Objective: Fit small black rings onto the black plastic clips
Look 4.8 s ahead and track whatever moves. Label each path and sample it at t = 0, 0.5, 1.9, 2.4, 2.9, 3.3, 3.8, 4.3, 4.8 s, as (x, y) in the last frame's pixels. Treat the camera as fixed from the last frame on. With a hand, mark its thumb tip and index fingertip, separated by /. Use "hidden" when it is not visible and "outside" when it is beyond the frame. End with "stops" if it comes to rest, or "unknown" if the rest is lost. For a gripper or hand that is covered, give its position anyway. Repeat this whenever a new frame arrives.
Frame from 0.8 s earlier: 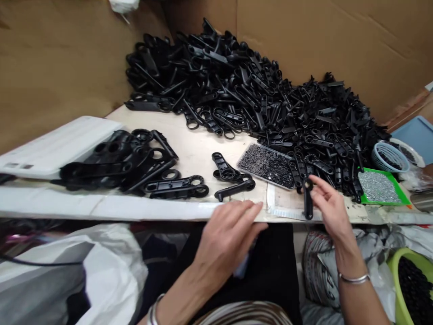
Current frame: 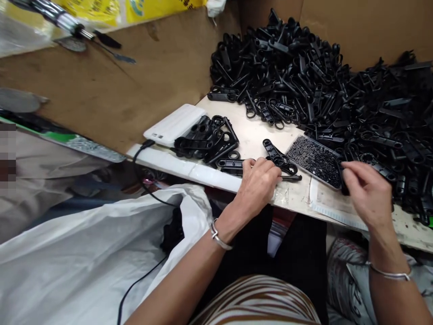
black plastic clip: (286, 178) (305, 193) (316, 195) (346, 199) (374, 163) (378, 152) (364, 150) (364, 150) hidden
black plastic clip: (283, 164) (283, 164) (283, 164) (283, 164) (281, 163) (295, 164) (296, 178) (298, 187) (297, 188)
black plastic clip: (273, 152) (273, 152) (273, 152) (273, 152) (275, 151) (277, 150) (275, 153) (275, 153) (279, 164)
left hand: (281, 176)/(278, 181) (293, 193)/(292, 201) (301, 202)/(306, 202) (259, 161)/(268, 164) (265, 149)/(276, 152) (287, 169)/(288, 165) (287, 179)/(290, 177) (293, 184)/(291, 183) (275, 168)/(277, 168)
right hand: (346, 170)/(340, 163) (333, 181)/(327, 176) (324, 194)/(320, 186) (359, 189)/(353, 180) (385, 153)/(378, 149) (386, 137)/(377, 130) (386, 143)/(382, 137) (321, 192)/(316, 188) (325, 188)/(321, 184)

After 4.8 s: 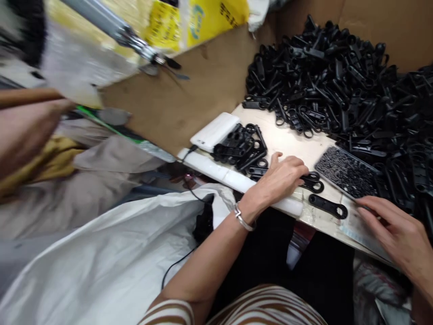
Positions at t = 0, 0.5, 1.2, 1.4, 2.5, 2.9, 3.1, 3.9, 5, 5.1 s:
black plastic clip: (327, 207) (327, 207) (339, 206) (343, 205) (339, 206) (339, 206) (339, 206) (339, 206) (339, 212) (339, 213)
left hand: (302, 180)/(305, 180) (309, 178)/(307, 182) (329, 198)/(322, 203) (339, 196)/(341, 197) (332, 202)/(333, 199) (328, 194)/(336, 191) (332, 197)/(342, 199) (343, 185)/(347, 187) (326, 206)/(328, 215) (322, 206)/(327, 217)
right hand: (362, 211)/(356, 204) (360, 186)/(353, 183) (355, 176)/(348, 179) (355, 192)/(355, 191) (356, 181)/(353, 187) (338, 194)/(339, 209) (335, 195)/(336, 208) (345, 187)/(344, 194) (364, 189)/(361, 194) (364, 188)/(361, 193)

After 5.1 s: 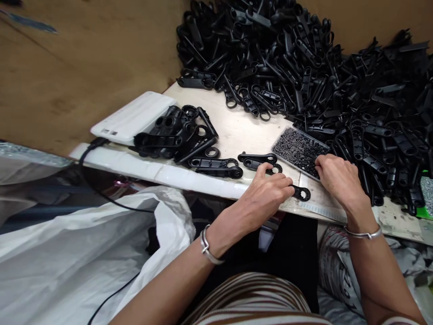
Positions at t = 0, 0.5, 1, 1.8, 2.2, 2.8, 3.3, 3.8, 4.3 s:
small black ring: hidden hidden (313, 191) (304, 202) (302, 199) (321, 203) (312, 203) hidden hidden
left hand: (282, 189)/(288, 199) (294, 186)/(296, 190) (303, 196)/(307, 194) (305, 208)/(305, 203) (306, 208)/(309, 203) (289, 196)/(289, 196) (293, 206)/(289, 210) (293, 210)/(291, 212) (294, 211)/(292, 213)
right hand: (320, 166)/(318, 170) (319, 166)/(315, 169) (308, 196)/(316, 193) (308, 204)/(304, 206) (309, 202)/(304, 204) (325, 205)/(322, 208) (318, 205)/(314, 209) (313, 204)/(309, 208) (308, 205)/(306, 212)

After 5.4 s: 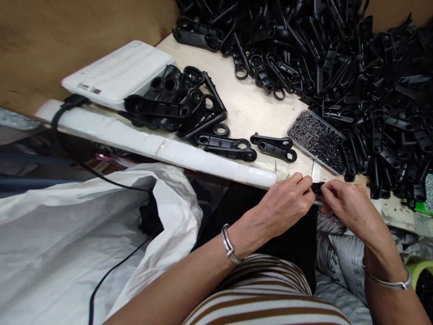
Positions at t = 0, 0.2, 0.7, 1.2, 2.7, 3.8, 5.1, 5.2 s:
black plastic clip: (316, 188) (316, 187) (316, 185) (332, 192) (334, 193) (337, 199) hidden hidden
left hand: (307, 199)/(304, 201) (308, 197)/(304, 200) (309, 194)/(307, 196) (316, 206)/(319, 211) (307, 203)/(327, 199) (323, 208)/(340, 198) (269, 165)/(267, 166) (268, 166)/(269, 167)
right hand: (325, 190)/(327, 204) (325, 193)/(325, 202) (321, 189)/(318, 194) (330, 196)/(333, 180) (335, 195)/(330, 179) (334, 195)/(330, 181) unknown

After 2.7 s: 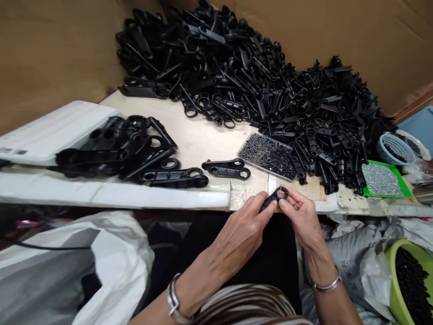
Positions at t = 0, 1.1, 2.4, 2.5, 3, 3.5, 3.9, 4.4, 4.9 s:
black plastic clip: (229, 172) (229, 172) hidden hidden hidden (232, 170) (237, 177) (246, 183) (250, 191)
left hand: (256, 214)/(277, 205) (268, 214)/(276, 201) (216, 187)/(216, 189) (216, 188)/(218, 189) (219, 179)/(223, 184) (217, 178)/(221, 179) (223, 185)/(223, 182) (235, 190)/(233, 190) (237, 194)/(240, 199)

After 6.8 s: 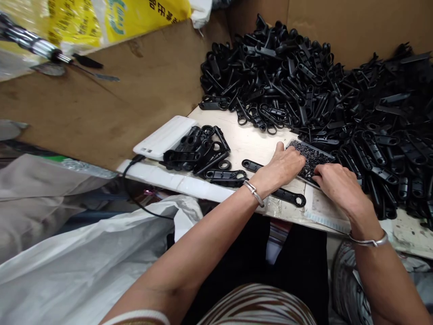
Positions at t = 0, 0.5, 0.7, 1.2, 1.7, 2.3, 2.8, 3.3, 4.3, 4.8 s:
small black ring: hidden hidden hidden (318, 179) (307, 190) (307, 198) (304, 203) (306, 200) (311, 196) (315, 200)
left hand: (297, 162)/(296, 169) (297, 160)/(297, 171) (298, 163)/(296, 172) (299, 163)/(302, 164) (310, 196)/(300, 188) (313, 206)/(301, 193) (311, 209)/(300, 198) (310, 205)/(301, 199) (292, 200)/(298, 196) (289, 221)/(289, 228)
right hand: (317, 176)/(319, 181) (322, 176)/(316, 180) (324, 173)/(317, 175) (319, 177)/(317, 175) (308, 195)/(312, 189) (307, 200)/(310, 195) (306, 201)/(307, 200) (308, 201)/(308, 199) (311, 198)/(310, 199) (315, 202)/(316, 201)

